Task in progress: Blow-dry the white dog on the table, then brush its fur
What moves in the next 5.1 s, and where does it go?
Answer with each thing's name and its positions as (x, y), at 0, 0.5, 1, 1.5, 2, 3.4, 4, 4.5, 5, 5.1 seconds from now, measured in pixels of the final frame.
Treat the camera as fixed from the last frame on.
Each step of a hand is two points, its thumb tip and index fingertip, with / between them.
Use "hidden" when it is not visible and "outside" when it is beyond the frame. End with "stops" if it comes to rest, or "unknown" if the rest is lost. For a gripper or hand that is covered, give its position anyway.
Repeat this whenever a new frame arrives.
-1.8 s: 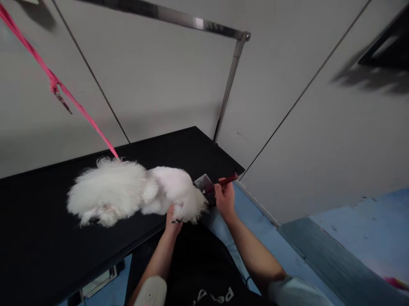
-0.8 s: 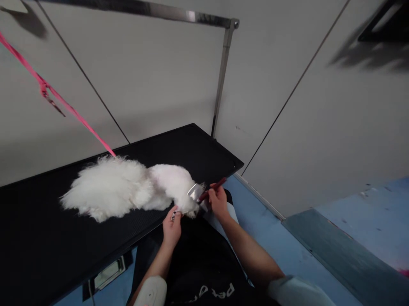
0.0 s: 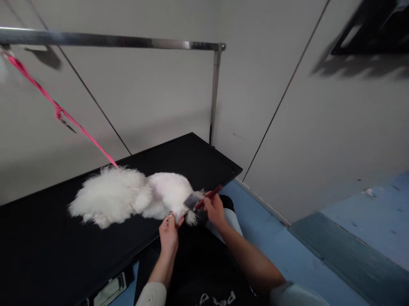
red-handled slicker brush: (201, 201) (195, 212) (199, 211) (216, 200) (210, 197) (203, 198) (202, 199) (194, 211) (195, 212) (207, 198)

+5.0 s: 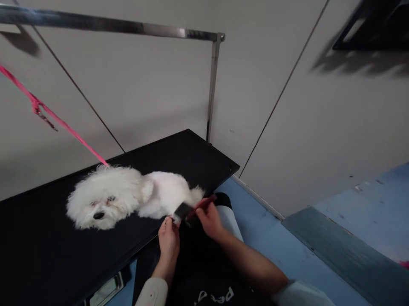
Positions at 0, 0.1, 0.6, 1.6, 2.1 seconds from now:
red-handled slicker brush: (192, 211) (205, 196) (191, 210) (199, 208) (190, 218)

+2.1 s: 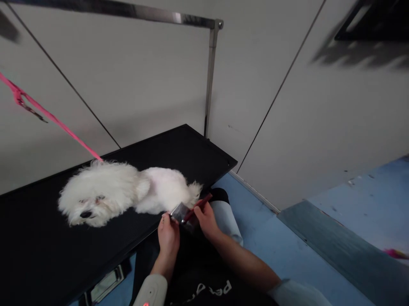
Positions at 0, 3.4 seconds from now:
red-handled slicker brush: (189, 213) (162, 188)
small fluffy white dog: (129, 192) (149, 175)
left hand: (168, 210)/(172, 211) (140, 187)/(143, 191)
right hand: (203, 203)/(204, 203) (165, 174)/(171, 173)

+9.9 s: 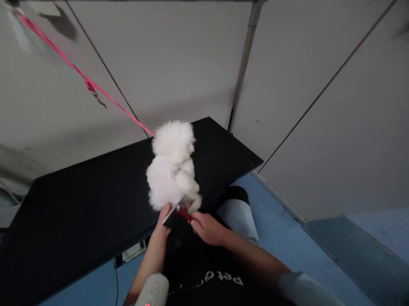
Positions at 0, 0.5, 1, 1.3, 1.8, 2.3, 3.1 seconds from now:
red-handled slicker brush: (183, 212) (192, 203) (208, 217) (201, 209) (221, 221) (232, 223) (234, 222)
right hand: (195, 225)/(194, 230) (201, 213)/(202, 219) (211, 223)/(213, 227) (206, 220)/(206, 221) (223, 226)/(224, 229) (235, 229)/(236, 232) (239, 227)/(239, 231)

